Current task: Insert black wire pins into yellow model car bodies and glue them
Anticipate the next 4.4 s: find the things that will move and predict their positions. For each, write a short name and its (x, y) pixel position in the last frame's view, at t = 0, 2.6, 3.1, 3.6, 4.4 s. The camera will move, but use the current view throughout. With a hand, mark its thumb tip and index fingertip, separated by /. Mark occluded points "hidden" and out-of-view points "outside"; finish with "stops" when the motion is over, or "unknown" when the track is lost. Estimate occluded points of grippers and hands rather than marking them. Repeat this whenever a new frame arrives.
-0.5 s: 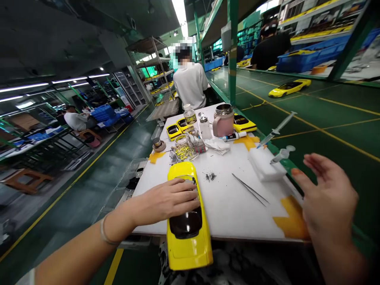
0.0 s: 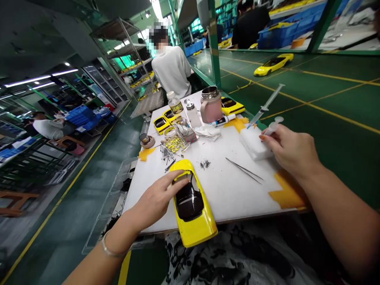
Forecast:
yellow model car body: hidden hidden hidden (166, 159) (144, 175)
left hand: (170, 190)/(188, 182) (149, 165)/(154, 163) (125, 168)/(131, 166) (101, 181)/(107, 179) (90, 198)/(94, 196)

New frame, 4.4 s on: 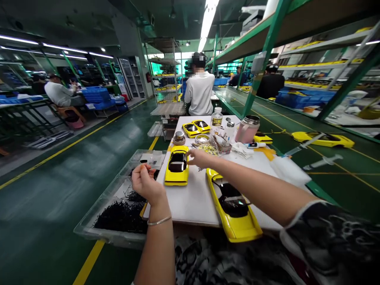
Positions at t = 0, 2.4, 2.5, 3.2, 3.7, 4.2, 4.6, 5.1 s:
glue syringe with purple needle: (324, 162) (291, 205) (288, 214) (260, 220) (260, 223) (288, 220) (289, 220) (276, 221)
left hand: (143, 167)/(145, 166) (225, 203)/(219, 184) (221, 200)/(214, 183) (208, 198)/(211, 191) stops
right hand: (185, 161)/(184, 158) (324, 189)/(307, 208) (319, 190)/(306, 217) (277, 205)/(274, 220) (272, 207)/(270, 223) (300, 198)/(295, 210) (294, 193)/(293, 205) (281, 193)/(281, 208)

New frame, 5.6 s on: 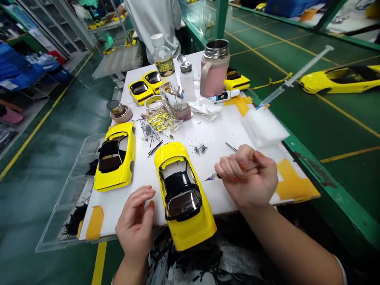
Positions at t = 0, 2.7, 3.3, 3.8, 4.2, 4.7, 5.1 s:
glue syringe with purple needle: (239, 171) (290, 118) stops
left hand: (150, 203)/(152, 196) (145, 209)/(153, 209) (132, 251)/(137, 257) (166, 242)/(174, 229) outside/(182, 282) (158, 149)/(156, 147) (149, 145)/(149, 146)
right hand: (261, 149)/(249, 172) (245, 220)/(238, 212) (230, 228)/(226, 227) unknown

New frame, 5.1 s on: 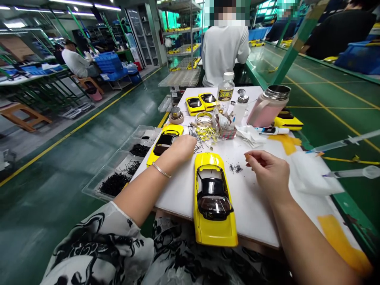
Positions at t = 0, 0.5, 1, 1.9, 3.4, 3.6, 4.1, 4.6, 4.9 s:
metal tweezers: (281, 193) (281, 193) (281, 193) (281, 193) (281, 193) (281, 193) (280, 191) (308, 186) (299, 183)
thin black wire pin: hidden (218, 205) (221, 238) (221, 212) (219, 216) hidden hidden hidden hidden
left hand: (192, 148)/(192, 148) (210, 207)/(215, 208) (208, 238)/(213, 235) (194, 206)/(190, 186) (201, 211)/(197, 178) (201, 211)/(195, 178) (190, 206)/(185, 184) (191, 207)/(189, 188) (197, 208)/(194, 188)
right hand: (246, 156)/(244, 156) (230, 214)/(225, 204) (238, 236)/(233, 238) (229, 214)/(228, 219) (234, 222)/(227, 219) (250, 202)/(241, 199) (276, 188)/(285, 191) (284, 186)/(287, 188) (276, 181)/(275, 183)

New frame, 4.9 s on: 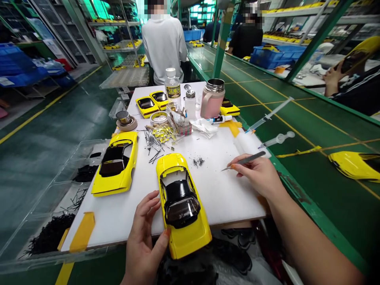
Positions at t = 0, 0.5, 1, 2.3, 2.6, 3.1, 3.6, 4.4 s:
metal tweezers: (245, 161) (222, 152) (222, 155) (210, 165) (205, 165) (204, 165) (214, 159) (211, 208)
right hand: (229, 165)/(230, 166) (212, 157)/(211, 158) (209, 159)/(208, 159) (204, 178)/(203, 177) (201, 179)/(199, 177) (200, 179)/(198, 177) (206, 173)/(204, 172) (211, 205)/(198, 191)

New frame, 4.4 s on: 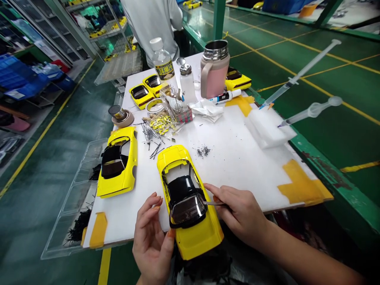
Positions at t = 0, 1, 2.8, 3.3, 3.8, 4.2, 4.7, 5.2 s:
yellow model car body: hidden hidden outside outside (250, 233) (195, 194) (195, 181) (185, 187)
metal tweezers: (221, 204) (239, 203) hidden hidden (241, 198) (199, 172) (199, 160) (363, 139)
right hand: (221, 200)/(204, 186) (224, 195)/(210, 190) outside unknown

